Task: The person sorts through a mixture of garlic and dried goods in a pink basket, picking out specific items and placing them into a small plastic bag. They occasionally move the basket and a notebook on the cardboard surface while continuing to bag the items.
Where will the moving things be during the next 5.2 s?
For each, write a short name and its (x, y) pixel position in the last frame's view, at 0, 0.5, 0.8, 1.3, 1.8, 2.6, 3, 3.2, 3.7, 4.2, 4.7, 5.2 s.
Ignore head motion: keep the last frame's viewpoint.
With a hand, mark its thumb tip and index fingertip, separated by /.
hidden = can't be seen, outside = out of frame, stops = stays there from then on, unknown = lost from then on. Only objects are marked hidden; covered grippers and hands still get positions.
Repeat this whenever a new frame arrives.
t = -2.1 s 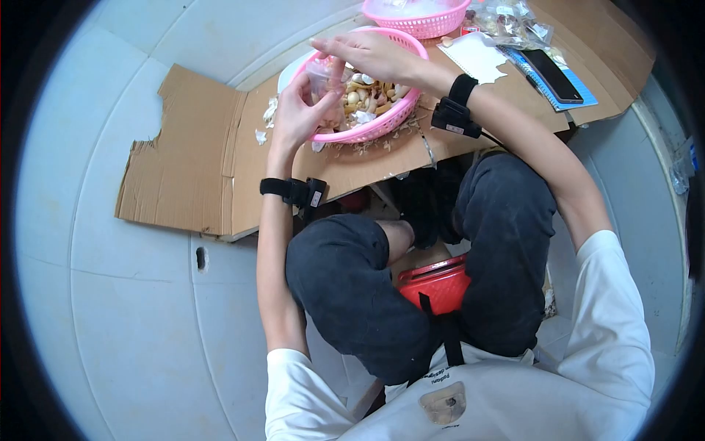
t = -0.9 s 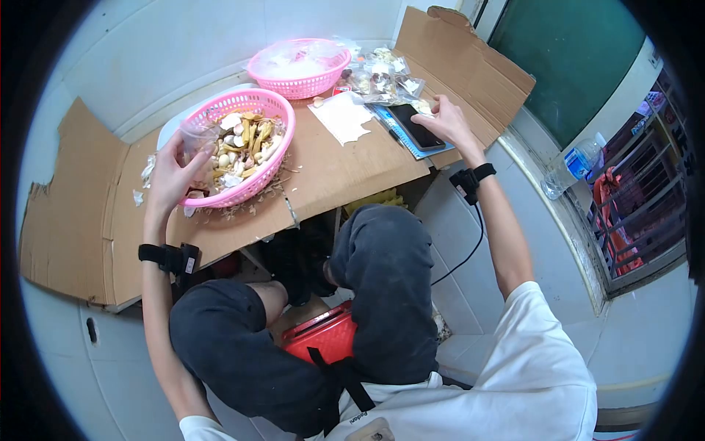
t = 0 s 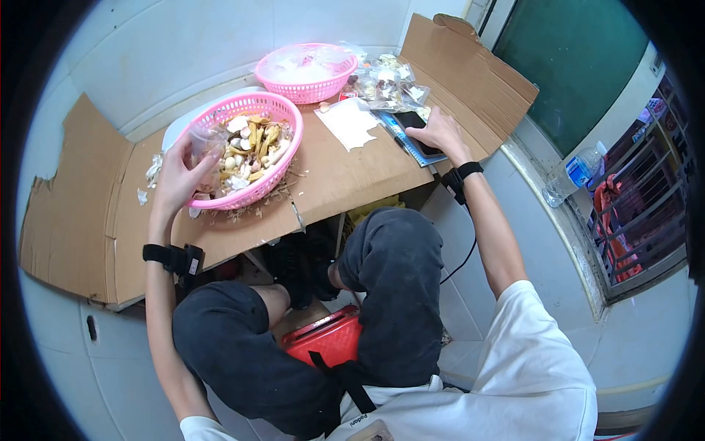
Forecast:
small clear plastic bag: (206, 150) (206, 148) (206, 150) (207, 151) (203, 138) (197, 136) (189, 135) (184, 131) (198, 139) stops
left hand: (217, 152)/(212, 135) (217, 153)/(213, 133) (217, 153)/(212, 134) (217, 153)/(213, 136) (217, 142)/(208, 136) (213, 133)/(200, 121) (210, 133)/(197, 121) (207, 128)/(193, 117) (206, 140)/(189, 138) (212, 149)/(192, 134) stops
right hand: (407, 133)/(434, 115) (425, 123)/(450, 113) (413, 135)/(436, 115) (410, 135)/(434, 117) (395, 108)/(413, 95) (232, 174)/(227, 178) (237, 165)/(234, 168) (243, 155)/(228, 158) (234, 172)/(231, 169) (219, 130)/(224, 123) (212, 111)/(214, 112) (210, 110)/(214, 125)

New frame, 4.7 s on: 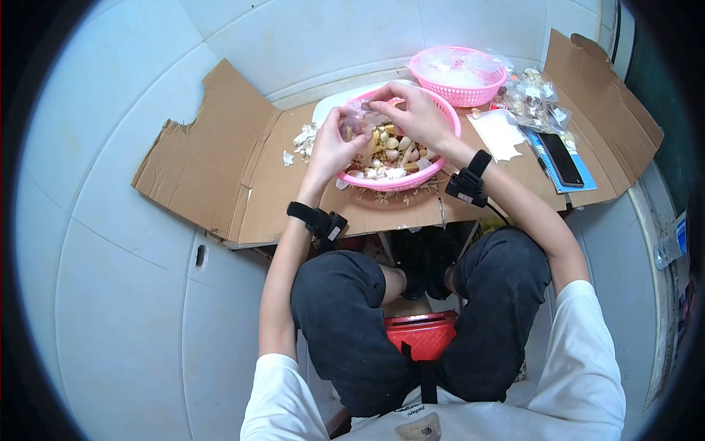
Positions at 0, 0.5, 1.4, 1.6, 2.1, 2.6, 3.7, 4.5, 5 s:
small clear plastic bag: (357, 125) (356, 123) (355, 126) (356, 126) (356, 126) (356, 127) (343, 121) (350, 105) (351, 122)
left hand: (369, 137)/(356, 115) (369, 132)/(356, 117) (371, 137)/(361, 120) (370, 137)/(360, 121) (370, 137)/(360, 125) (372, 135)/(362, 127) (365, 123)/(349, 109) (370, 105)/(349, 98) (365, 126)/(349, 116)
right hand: (377, 99)/(376, 100) (374, 97)/(375, 112) (372, 97)/(372, 105) (366, 107)/(369, 120) (370, 101)/(370, 115) (369, 102)/(369, 115) (380, 124)/(384, 132) (395, 151)/(381, 147) (392, 162)/(391, 156)

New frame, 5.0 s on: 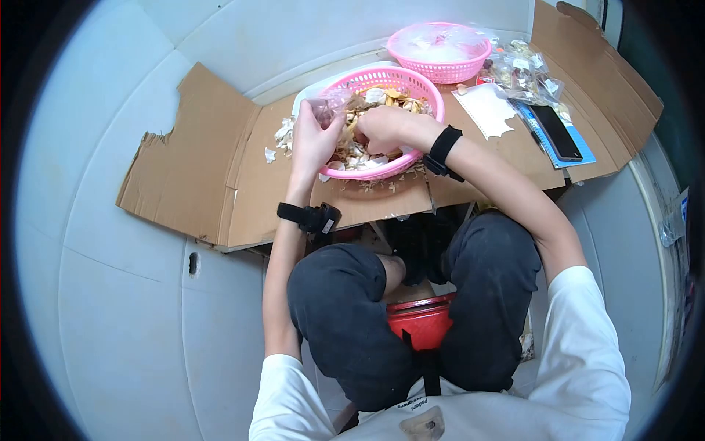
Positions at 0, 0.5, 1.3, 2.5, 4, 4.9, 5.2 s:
left hand: (342, 114)/(324, 104) (344, 116)/(324, 110) (355, 122)/(335, 110) (343, 112)/(321, 111) (357, 125)/(339, 115) (343, 111)/(323, 114) (340, 110)/(323, 111)
right hand: (375, 148)/(373, 141) (360, 124)/(361, 124) (348, 84)/(347, 81) (374, 149)/(370, 144) (348, 97)/(349, 88) (363, 114)/(363, 114) (367, 132)/(372, 135)

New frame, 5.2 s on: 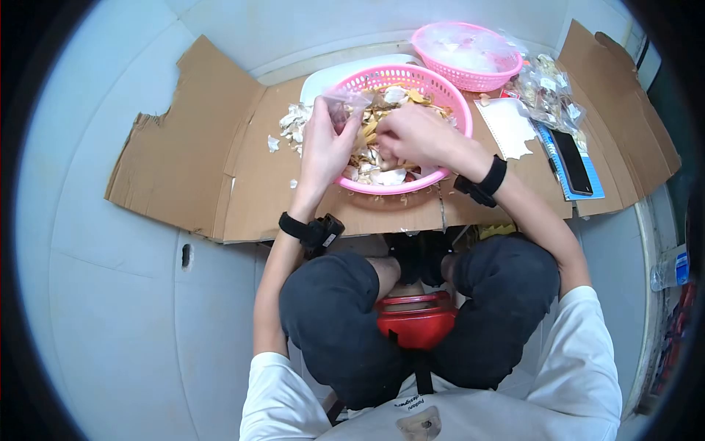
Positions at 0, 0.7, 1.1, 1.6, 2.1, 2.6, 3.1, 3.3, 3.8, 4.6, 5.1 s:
left hand: (360, 111)/(340, 109) (362, 113)/(346, 106) (369, 114)/(349, 104) (361, 112)/(352, 96) (364, 117)/(349, 103) (371, 126)/(353, 112) (366, 118)/(345, 110) stops
right hand: (387, 139)/(390, 141) (391, 148)/(383, 148) (401, 146)/(388, 140) (388, 146)/(385, 136) (393, 142)/(394, 139) (372, 104)/(379, 102) (385, 98)/(383, 106) (396, 145)/(393, 145) (399, 154)/(393, 152) (398, 153)/(394, 149) (395, 158)/(392, 152)

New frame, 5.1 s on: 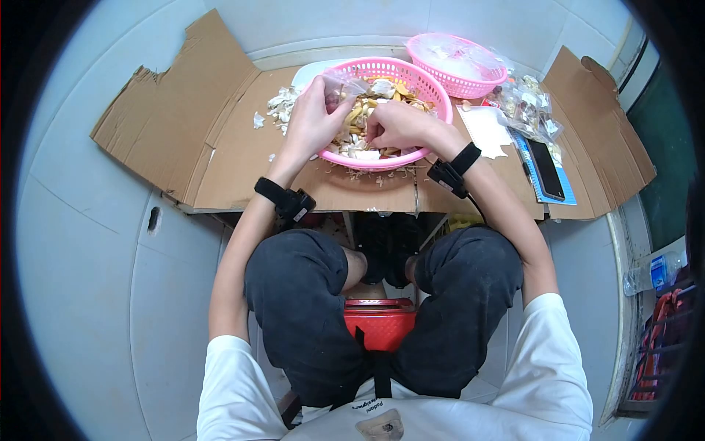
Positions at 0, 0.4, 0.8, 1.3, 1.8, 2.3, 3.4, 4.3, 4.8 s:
small clear plastic bag: (339, 93) (341, 93) (340, 92) (340, 91) (345, 95) (365, 94) (345, 101) (344, 100) (342, 97)
right hand: (376, 143)/(373, 138) (373, 141)/(373, 135) (373, 137)/(373, 135) (362, 116)/(367, 114) (364, 80)/(371, 83) (370, 91)/(362, 91) (382, 144)/(377, 141) (376, 130)/(375, 123) (370, 131)/(381, 126)

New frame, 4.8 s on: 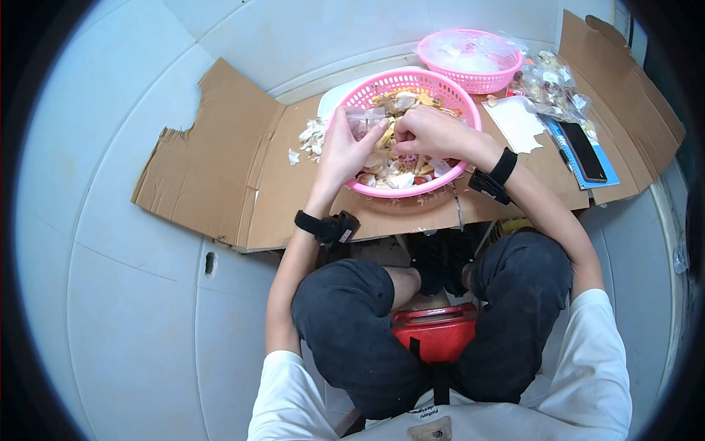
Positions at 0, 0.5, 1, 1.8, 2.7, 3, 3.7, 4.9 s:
left hand: (384, 125)/(362, 112) (384, 124)/(362, 112) (393, 129)/(368, 110) (393, 136)/(372, 112) (383, 125)/(362, 103) (382, 125)/(361, 104) (384, 125)/(363, 104) (390, 135)/(372, 109)
right hand: (399, 153)/(409, 144) (400, 144)/(403, 139) (399, 106)/(392, 100) (407, 108)/(381, 101) (409, 155)/(409, 155) (408, 161)/(409, 161) (399, 129)/(407, 128) (406, 108)/(397, 99)

